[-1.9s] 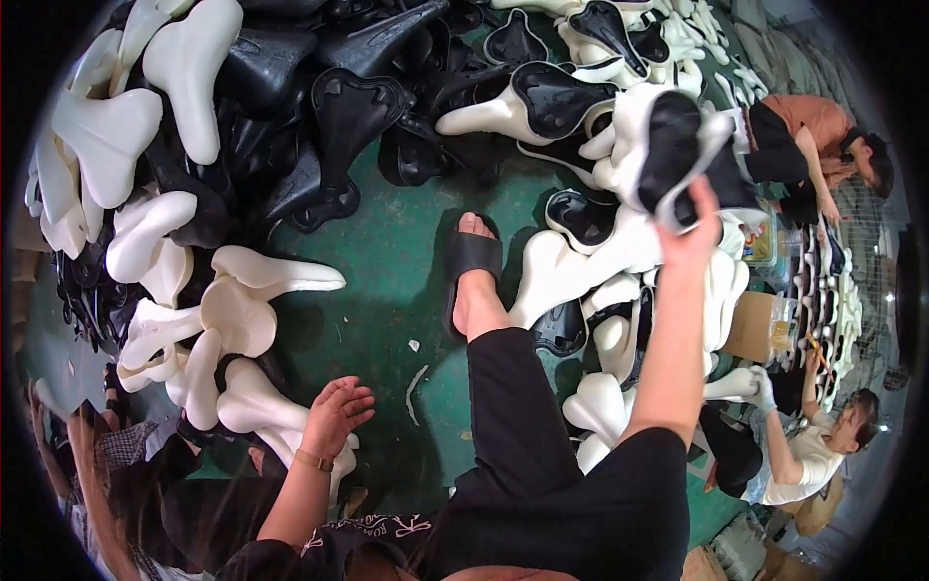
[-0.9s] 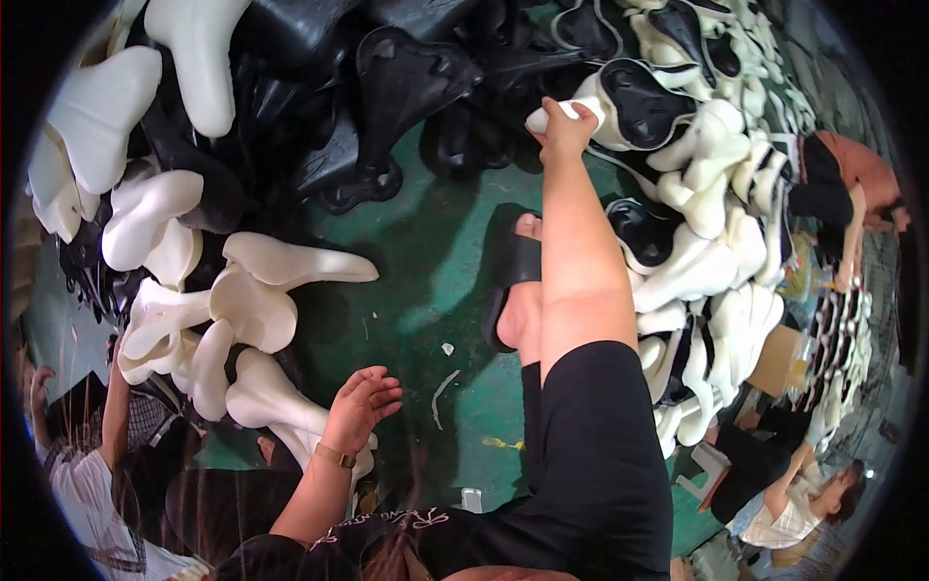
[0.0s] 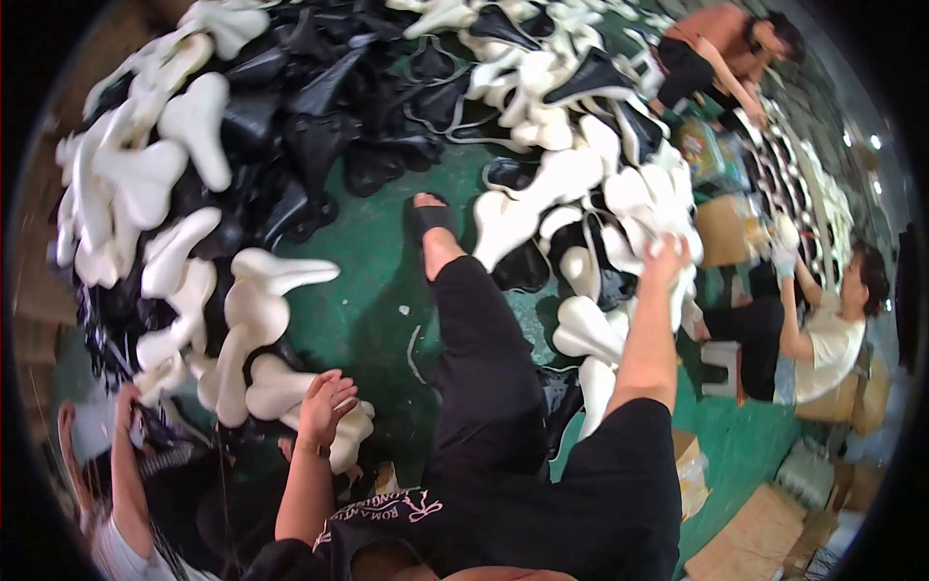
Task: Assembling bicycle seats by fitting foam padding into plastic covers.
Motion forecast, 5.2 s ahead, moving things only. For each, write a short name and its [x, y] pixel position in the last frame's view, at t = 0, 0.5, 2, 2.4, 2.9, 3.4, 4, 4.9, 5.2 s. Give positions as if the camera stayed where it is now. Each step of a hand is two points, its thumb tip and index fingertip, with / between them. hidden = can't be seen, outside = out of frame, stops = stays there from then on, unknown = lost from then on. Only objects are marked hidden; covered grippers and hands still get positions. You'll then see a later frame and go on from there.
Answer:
white foam padding: [279, 389] [279, 389] [248, 404] [267, 421] [304, 423] [314, 395] [301, 403] [288, 442] [293, 445]
black plastic seat shell: hidden hidden [349, 301] [328, 335] [306, 340] [344, 334] [384, 300] [265, 410] [265, 412]
left hand: [332, 378]/[337, 374] [338, 395]/[333, 388] [226, 401]/[204, 382] [193, 444]/[198, 413] [297, 400]/[274, 365] [327, 400]/[298, 374] [281, 385]/[256, 374] [211, 416]/[227, 374] [213, 417]/[231, 377]
right hand: [664, 233]/[682, 237] [452, 172]/[449, 161] [357, 335]/[365, 304] [336, 329]/[334, 319] [316, 341]/[325, 322] [347, 328]/[357, 318] [392, 301]/[391, 293] [324, 451]/[294, 433] [321, 454]/[292, 435]

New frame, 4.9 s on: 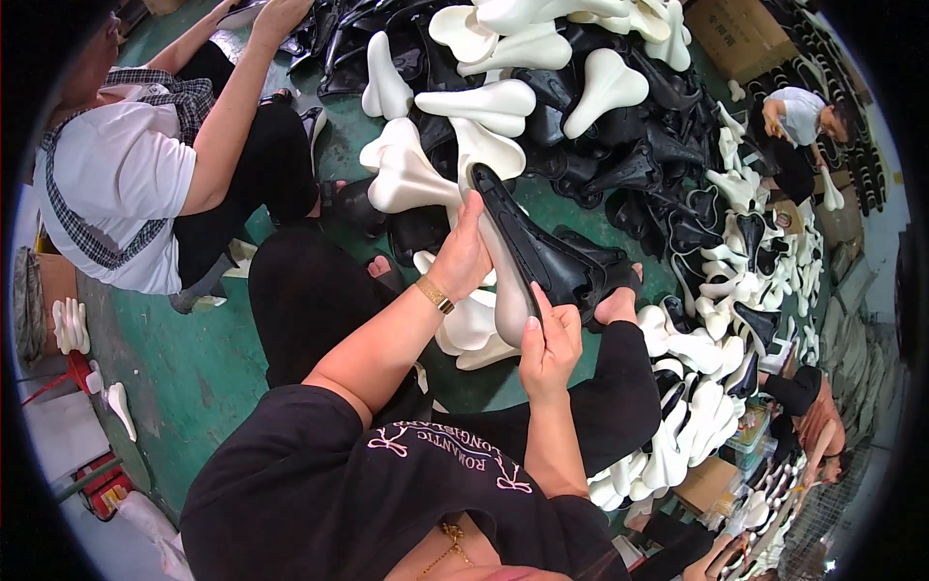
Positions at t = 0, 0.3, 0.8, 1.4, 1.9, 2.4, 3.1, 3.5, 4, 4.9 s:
white foam padding: [504, 283] [505, 289] [525, 260] [511, 268] [654, 316] hidden hidden hidden hidden hidden
black plastic seat shell: [530, 250] [528, 251] [536, 253] [517, 261] [685, 313] hidden hidden hidden hidden hidden
white foam padding: [491, 350] [491, 350] [491, 350] [491, 350] [491, 350] [491, 350] [552, 265] [539, 284] [537, 272] [487, 335]
black plastic seat shell: [551, 355] [551, 355] [551, 355] [551, 355] [551, 355] [551, 355] [551, 355] [540, 340] [620, 279] [533, 301]
left hand: [470, 190]/[511, 193] [472, 193]/[516, 199] [505, 224]/[521, 225] [498, 232]/[502, 220] [501, 223]/[500, 229] [507, 288]/[506, 284] [495, 221]/[493, 220] [497, 207]/[504, 220] [487, 191]/[509, 202] [504, 196]/[544, 225]
right hand: [529, 321]/[538, 288] [525, 320]/[532, 287] [490, 301]/[502, 274] [546, 305]/[572, 277] [673, 360]/[673, 350] [585, 342]/[585, 318] [541, 318]/[544, 303] [550, 360]/[553, 357] [635, 303]/[639, 297] [580, 312]/[583, 298]

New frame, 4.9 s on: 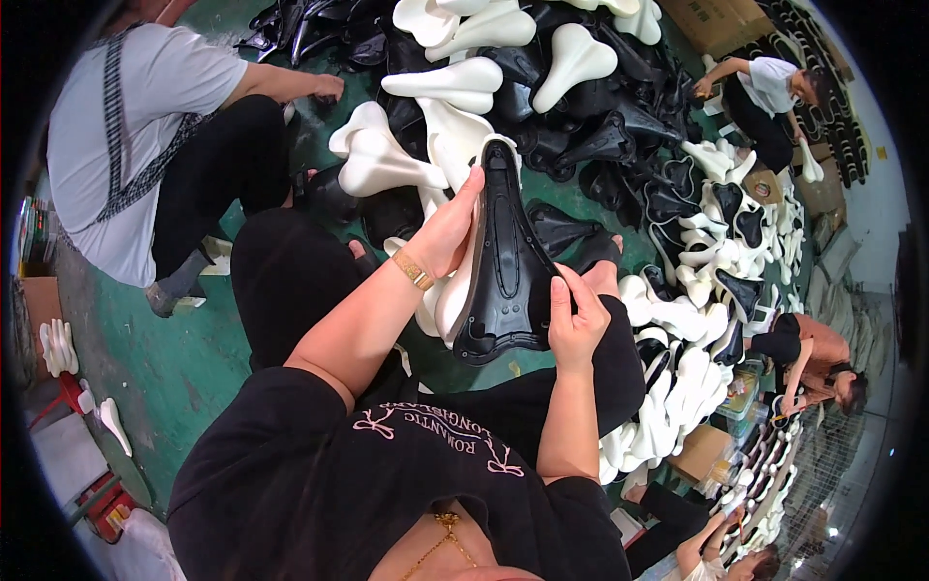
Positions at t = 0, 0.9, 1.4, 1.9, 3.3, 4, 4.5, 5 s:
white foam padding: [459, 298] [443, 296] [446, 291] [466, 269] [508, 266] [502, 303] [669, 331] hidden
black plastic seat shell: [508, 269] [496, 265] [501, 260] [519, 256] [515, 264] [510, 300] [689, 342] hidden
left hand: [474, 169]/[516, 196] [500, 236]/[500, 209] [499, 220]/[504, 221] [494, 194]/[517, 215] [489, 227]/[509, 241] [486, 200]/[501, 202] [472, 257]/[461, 264] [402, 269]/[382, 282]
right hand: [557, 279]/[560, 265] [542, 255]/[546, 246] [543, 244]/[547, 238] [558, 244]/[559, 239] [623, 278]/[591, 254] [553, 328]/[559, 285] [701, 375]/[680, 361] [576, 258]/[574, 253]

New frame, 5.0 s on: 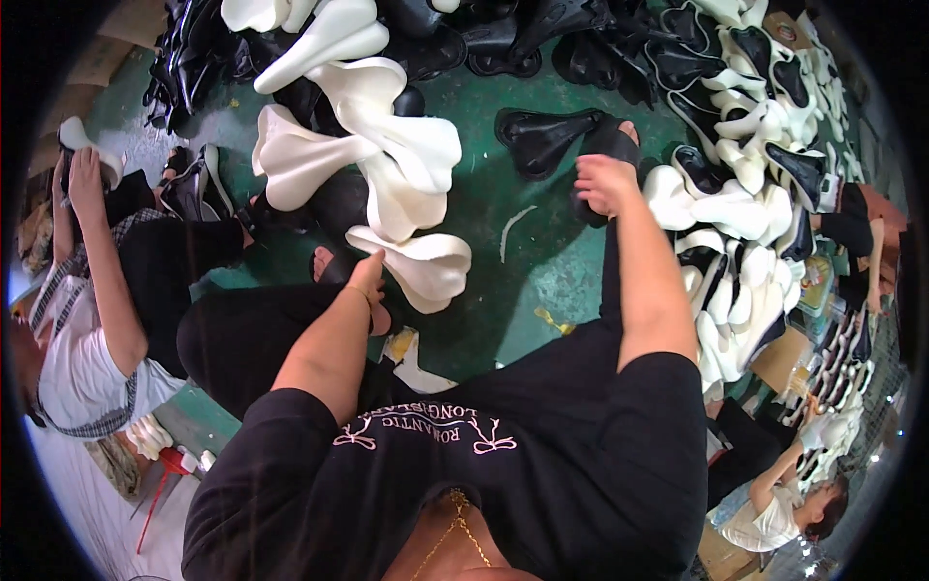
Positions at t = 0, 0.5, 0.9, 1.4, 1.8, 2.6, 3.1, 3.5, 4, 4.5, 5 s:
white foam padding: [424, 266] [431, 263] [441, 267] [447, 275] [423, 394] outside hidden outside [377, 575] outside outside
black plastic seat shell: [540, 138] [560, 113] [746, 235] [731, 240] [693, 236] [592, 314] [533, 336] [514, 329] [676, 265] [492, 340] [412, 354]
white foam padding: hidden hidden hidden hidden [488, 242] [505, 237] [506, 317] [493, 292] [520, 244] [517, 155] [517, 155]
left hand: [387, 247]/[379, 262] [431, 245]/[428, 249] [424, 234]/[415, 237] [409, 232]/[387, 250] [422, 232]/[420, 222] [490, 302]/[480, 197] [465, 284]/[516, 258] [474, 245]/[461, 175] [377, 216]/[406, 205] [345, 200]/[400, 195] [337, 191]/[402, 191]
right hand: [584, 167]/[581, 160] [602, 149]/[613, 139] [737, 236]/[716, 208] [722, 228]/[692, 210] [672, 214]/[634, 194] [656, 215]/[548, 217] [543, 277]/[516, 253] [554, 269]/[537, 263] [667, 201]/[605, 200] [589, 284]/[592, 245] [505, 316]/[501, 296]

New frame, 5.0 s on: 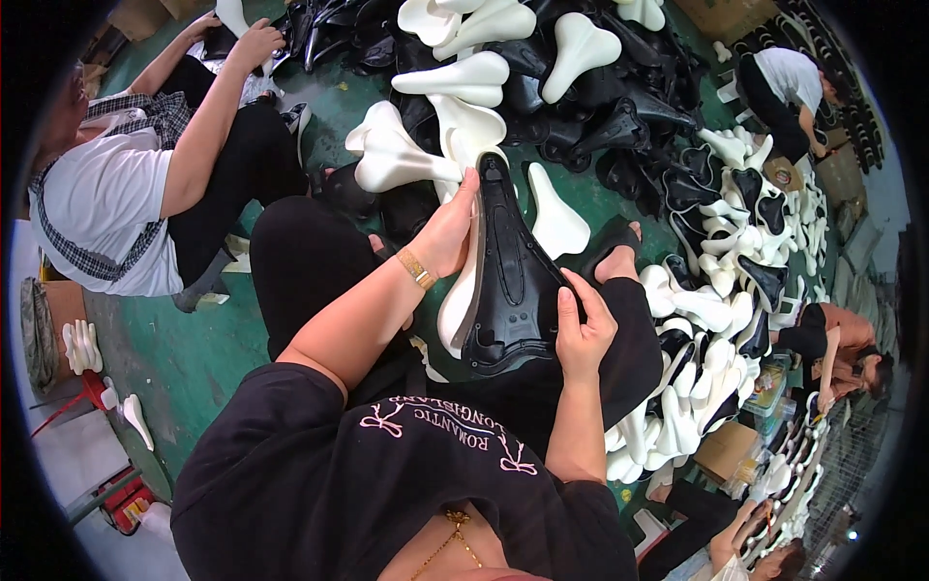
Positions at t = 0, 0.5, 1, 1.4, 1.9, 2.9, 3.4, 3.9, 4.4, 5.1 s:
white foam padding: [459, 298] [457, 306] [497, 275] [494, 275] [500, 256] [665, 295] hidden hidden hidden hidden
black plastic seat shell: [511, 283] [506, 274] [501, 273] [499, 274] [505, 255] [689, 323] hidden hidden hidden hidden
white foam padding: [556, 221] [556, 221] [556, 221] [556, 221] [556, 221] [556, 221] [556, 221] [544, 210] [519, 180] [533, 218]
black plastic seat shell: hidden hidden hidden hidden hidden hidden [518, 117] [518, 117] [518, 123] [624, 229]
left hand: [472, 171]/[511, 193] [502, 204]/[519, 215] [507, 255]/[506, 229] [501, 248]/[505, 231] [481, 229]/[496, 217] [522, 211]/[525, 210] [481, 228]/[477, 226] [504, 204]/[490, 198] [478, 191]/[479, 183] [504, 163]/[527, 182]
right hand: [566, 288]/[567, 271] [564, 278]/[566, 263] [551, 270]/[555, 257] [548, 267]/[553, 256] [562, 268]/[570, 252] [715, 355]/[700, 341] [649, 238]/[650, 231] [561, 233]/[552, 225] [531, 124]/[537, 127] [653, 254]/[647, 246]

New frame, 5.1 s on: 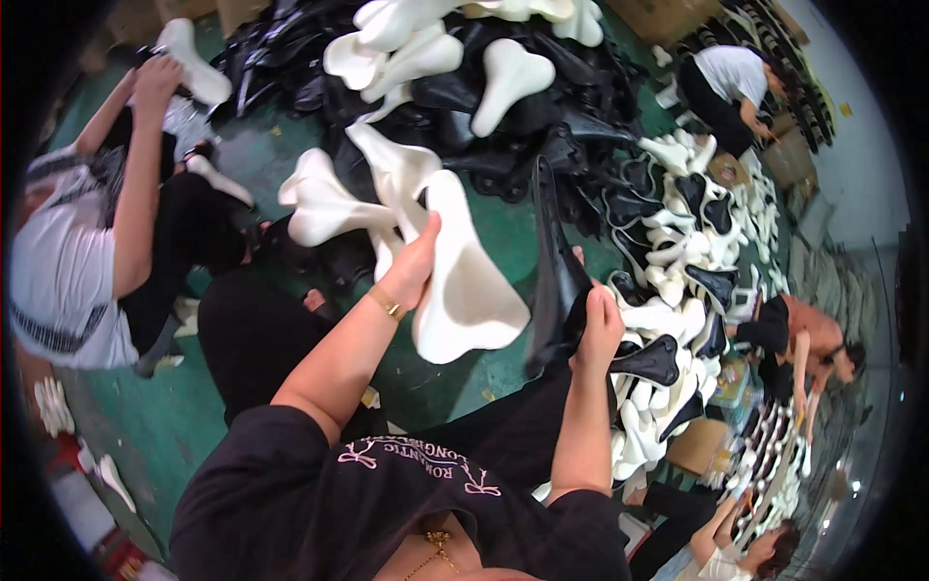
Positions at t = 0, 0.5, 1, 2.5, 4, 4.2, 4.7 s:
white foam padding: [462, 283] [414, 350] [412, 363] [469, 345] hidden hidden hidden
black plastic seat shell: [556, 283] [464, 330] [453, 324] [470, 340] hidden hidden hidden
white foam padding: hidden hidden hidden hidden [429, 243] [448, 257] [474, 266]
black plastic seat shell: hidden hidden hidden hidden [548, 186] [551, 222] [535, 287]
left hand: [434, 215]/[459, 229] [426, 232]/[464, 248] [463, 274]/[458, 252] [432, 228]/[436, 216] [418, 243]/[413, 239] [424, 229]/[433, 239] [470, 218]/[483, 221]
right hand: [593, 292]/[586, 283] [521, 317]/[522, 309] [506, 309]/[509, 302] [512, 337]/[500, 323] [562, 164]/[563, 163] [575, 213]/[579, 210] [583, 308]/[583, 294]

